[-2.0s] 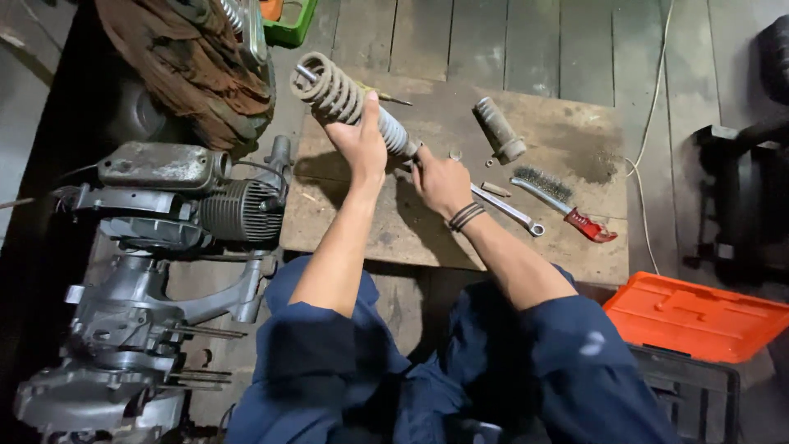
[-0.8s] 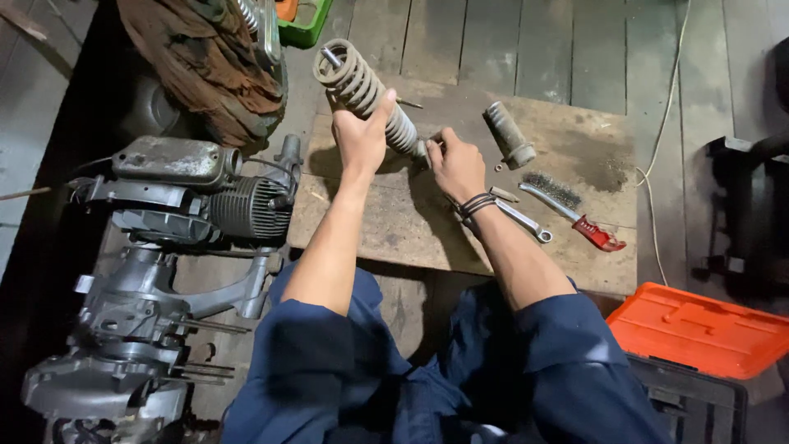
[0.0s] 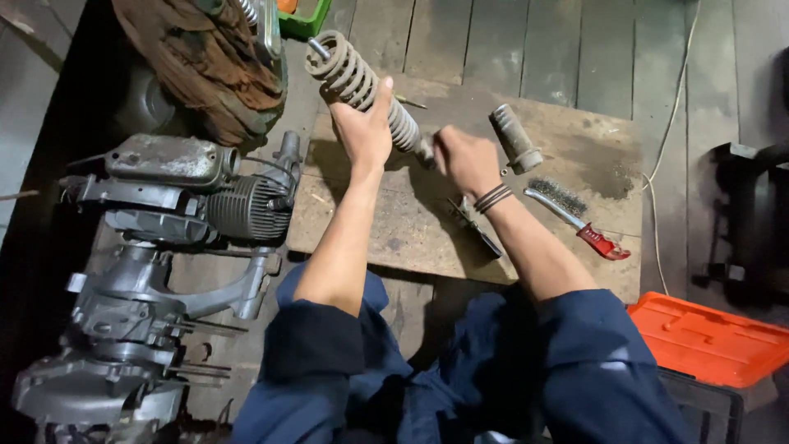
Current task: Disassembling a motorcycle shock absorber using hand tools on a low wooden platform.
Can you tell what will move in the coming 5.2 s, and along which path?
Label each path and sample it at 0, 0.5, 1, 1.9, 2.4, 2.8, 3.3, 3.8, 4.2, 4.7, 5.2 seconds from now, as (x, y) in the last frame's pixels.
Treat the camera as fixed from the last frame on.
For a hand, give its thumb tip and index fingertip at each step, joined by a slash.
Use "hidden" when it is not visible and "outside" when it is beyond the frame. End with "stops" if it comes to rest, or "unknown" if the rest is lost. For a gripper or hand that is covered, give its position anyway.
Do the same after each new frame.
small thin metal scraping tool: hidden hidden hidden hidden (463, 145) (436, 153) (430, 154) (427, 166) (431, 155) (435, 142) (431, 141)
left hand: (386, 81)/(353, 83) (383, 78)/(342, 80) (364, 78)/(322, 87) (384, 97)/(344, 86) (392, 94)/(371, 88) (393, 97)/(379, 98) (399, 103)/(367, 94) (404, 100)/(365, 98) (397, 98)/(347, 96) (393, 100)/(357, 89) (406, 107)/(380, 109)
right hand: (435, 141)/(448, 149) (433, 139)/(442, 144) (423, 141)/(432, 143) (434, 153)/(439, 158) (460, 147)/(460, 139) (435, 155)/(445, 155) (431, 157)/(445, 160) (427, 167)/(443, 172) (424, 168)/(438, 171) (436, 144)/(439, 145) (424, 154)/(437, 160)

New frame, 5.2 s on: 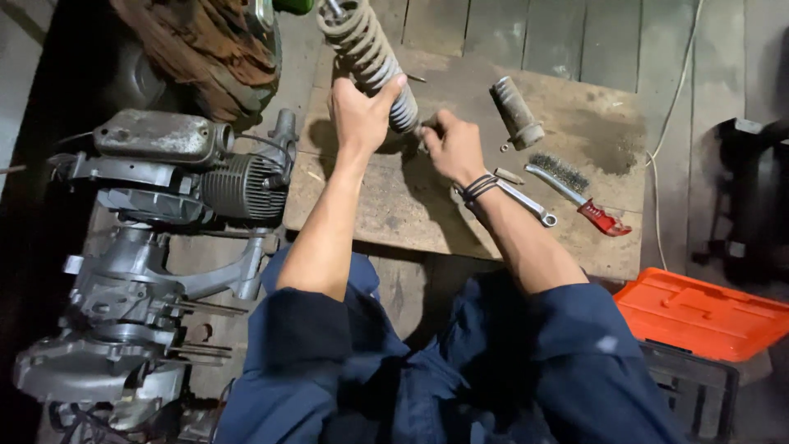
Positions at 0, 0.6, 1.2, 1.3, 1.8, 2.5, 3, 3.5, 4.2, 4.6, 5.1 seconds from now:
coil spring shock absorber: (372, 68) (367, 65) (358, 69) (359, 69) (359, 67) (354, 69) (355, 69) (363, 75) (357, 74) (349, 74) (355, 83)
small thin metal scraping tool: (428, 115) (423, 115) (423, 113) (423, 112) (424, 110) (425, 114) (424, 114) (423, 114) (417, 115) (410, 144) (415, 127)
left hand: (401, 77)/(375, 80) (399, 77)/(372, 78) (392, 79)/(379, 79) (392, 75)/(376, 81) (394, 80)/(382, 90) (391, 74)/(363, 79) (391, 72)/(356, 70) (393, 94)/(372, 80) (384, 100)/(366, 76) (377, 84)/(356, 83) (382, 93)/(354, 79)
right hand: (421, 128)/(435, 135) (426, 118)/(433, 124) (415, 129)/(429, 133) (416, 135)/(431, 138) (426, 111)/(435, 116) (426, 117)/(430, 119) (412, 151)/(411, 144) (425, 119)/(428, 115) (420, 119)/(423, 115) (416, 139)/(425, 140) (434, 138)/(446, 135)

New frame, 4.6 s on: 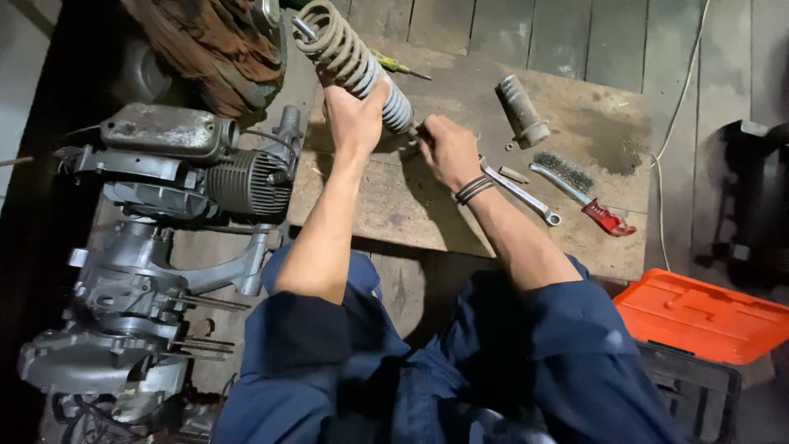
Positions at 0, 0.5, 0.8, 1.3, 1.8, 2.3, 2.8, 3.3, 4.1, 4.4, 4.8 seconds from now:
coil spring shock absorber: (356, 70) (362, 80) (363, 74) (358, 79) (377, 75) (365, 64) (361, 63) (364, 63) (360, 63) (350, 73) (363, 72)
small thin metal scraping tool: (415, 142) (421, 125) (424, 115) (394, 172) (435, 119) (430, 111) (428, 130) (426, 109) (428, 114) (431, 111) (436, 107)
left hand: (384, 80)/(363, 80) (389, 89)/(362, 76) (394, 89)/(370, 74) (387, 95)/(348, 77) (409, 95)/(385, 73) (398, 75)/(388, 70) (390, 64)/(365, 68) (396, 72)/(382, 95) (393, 67)/(372, 85) (380, 64)/(340, 77) (393, 62)/(369, 45)
right hand: (422, 137)/(431, 138) (440, 136)/(452, 133) (428, 121)/(434, 117) (406, 174)/(406, 172) (435, 125)/(440, 116) (430, 113)/(445, 113) (432, 131)/(443, 132) (431, 113)/(444, 112) (432, 115)/(442, 116) (412, 145)/(425, 144) (438, 111)/(454, 114)

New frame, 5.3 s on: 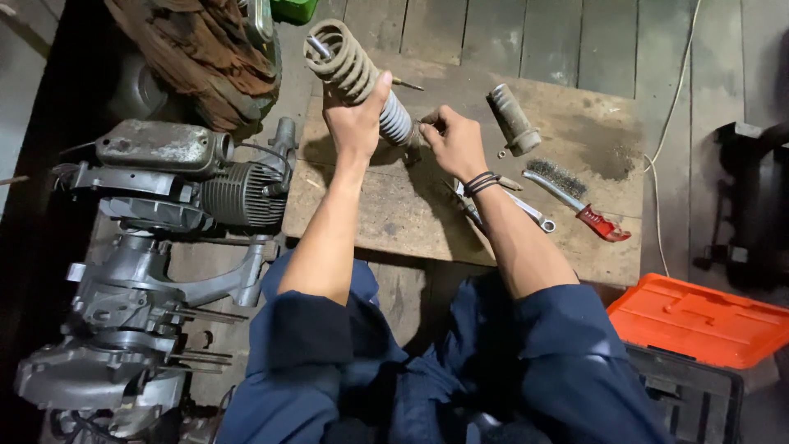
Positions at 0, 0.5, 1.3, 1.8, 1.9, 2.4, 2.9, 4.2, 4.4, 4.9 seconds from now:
coil spring shock absorber: (361, 86) (350, 86) (349, 91) (356, 97) (356, 97) (367, 100) (361, 108) (362, 110) (362, 110) (354, 106)
small thin metal scraping tool: (420, 125) (416, 130) (443, 131) (428, 142) (426, 142) (430, 135) (423, 141) (421, 156) (425, 136) (429, 140)
left hand: (387, 79)/(379, 82) (375, 74)/(361, 111) (366, 73)/(339, 58) (366, 74)/(336, 50) (366, 73)/(360, 112) (377, 77)/(343, 57) (366, 77)/(367, 87) (363, 81)/(363, 81) (365, 80)/(362, 73) (355, 75)/(355, 73)
right hand: (422, 126)/(432, 129) (417, 134)/(426, 134) (444, 135)/(459, 135) (433, 143)/(438, 142) (429, 144)/(436, 144) (433, 136)/(440, 137) (426, 141)/(429, 140) (424, 152)/(429, 156) (427, 135)/(428, 136) (422, 157)/(423, 157)

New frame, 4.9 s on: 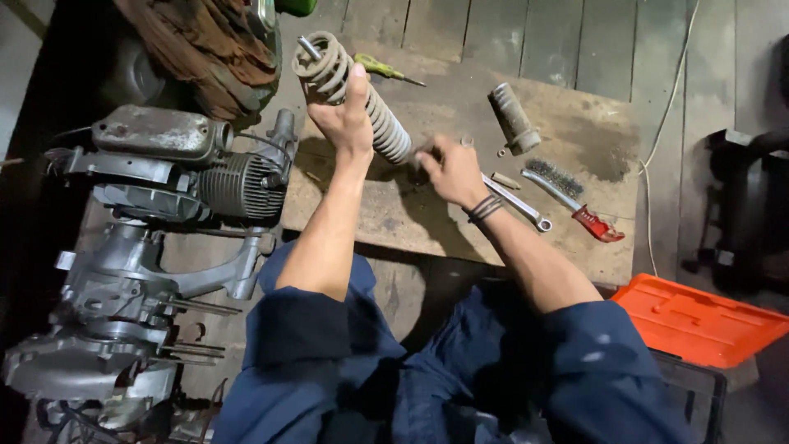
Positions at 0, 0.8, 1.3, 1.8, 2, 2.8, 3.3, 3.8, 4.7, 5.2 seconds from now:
coil spring shock absorber: (356, 101) (381, 102) (382, 107) (383, 113) (382, 112) (382, 108) (380, 106) (378, 108) (377, 109) (379, 115)
small thin metal scraping tool: (427, 138) (432, 145) (429, 148) (441, 152) (430, 149) (428, 158) (428, 147) (425, 150) (430, 157) (414, 180)
left hand: (358, 70)/(358, 68) (386, 85)/(392, 65) (357, 83)/(388, 68) (370, 90)/(389, 78) (369, 85)/(387, 74) (370, 84)/(388, 74) (368, 84)/(385, 73) (367, 82)/(379, 73) (374, 84)/(366, 64) (377, 88)/(359, 70)
right hand: (420, 154)/(421, 155) (436, 143)/(436, 141) (433, 148)/(440, 151) (445, 149)/(446, 154) (432, 149)/(436, 145) (433, 158)/(440, 165) (431, 146)/(436, 149) (428, 149)/(431, 154) (432, 158)/(435, 160) (422, 175)/(434, 187)

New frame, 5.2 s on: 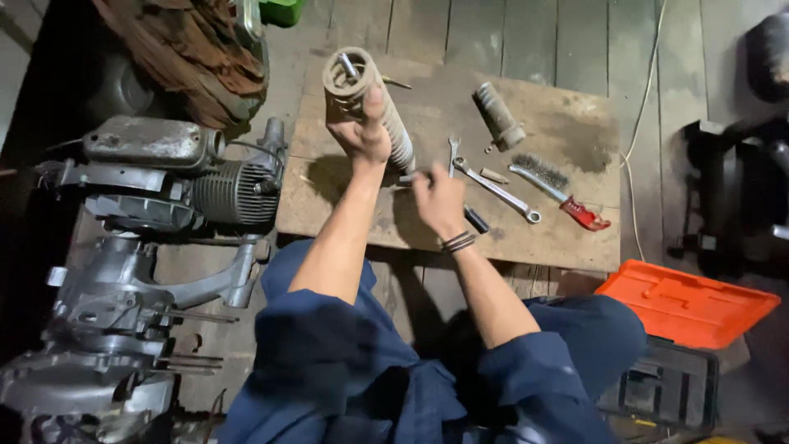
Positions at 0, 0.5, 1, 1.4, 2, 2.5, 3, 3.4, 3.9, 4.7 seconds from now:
coil spring shock absorber: (374, 115) (371, 117) (385, 115) (392, 121) (393, 115) (428, 119) (399, 111) (361, 117) (286, 141) (343, 137)
small thin metal scraping tool: (409, 179) (414, 183) (460, 202) (492, 215) (492, 215) (492, 215) (492, 215) (479, 187) (458, 141) hidden
long silver ring wrench: (496, 189) (496, 189) (496, 189) (514, 197) (610, 184) (620, 226) (615, 214) (605, 223) stops
left hand: (372, 88)/(353, 73) (376, 82)/(342, 69) (411, 94)/(371, 64) (409, 100)/(374, 75) (411, 94)/(371, 70) (446, 100)/(430, 93) (420, 93)/(382, 63) (387, 103)/(353, 84) (243, 107)/(226, 130) (266, 115)/(255, 122)
right hand: (417, 174)/(429, 185) (421, 179)/(430, 179) (495, 199)/(501, 188) (512, 195)/(523, 190) (588, 205)/(594, 203) (602, 235)/(614, 242) (597, 201)/(615, 200) (489, 182)/(494, 172) (461, 143)/(461, 138) (383, 119)/(366, 109)

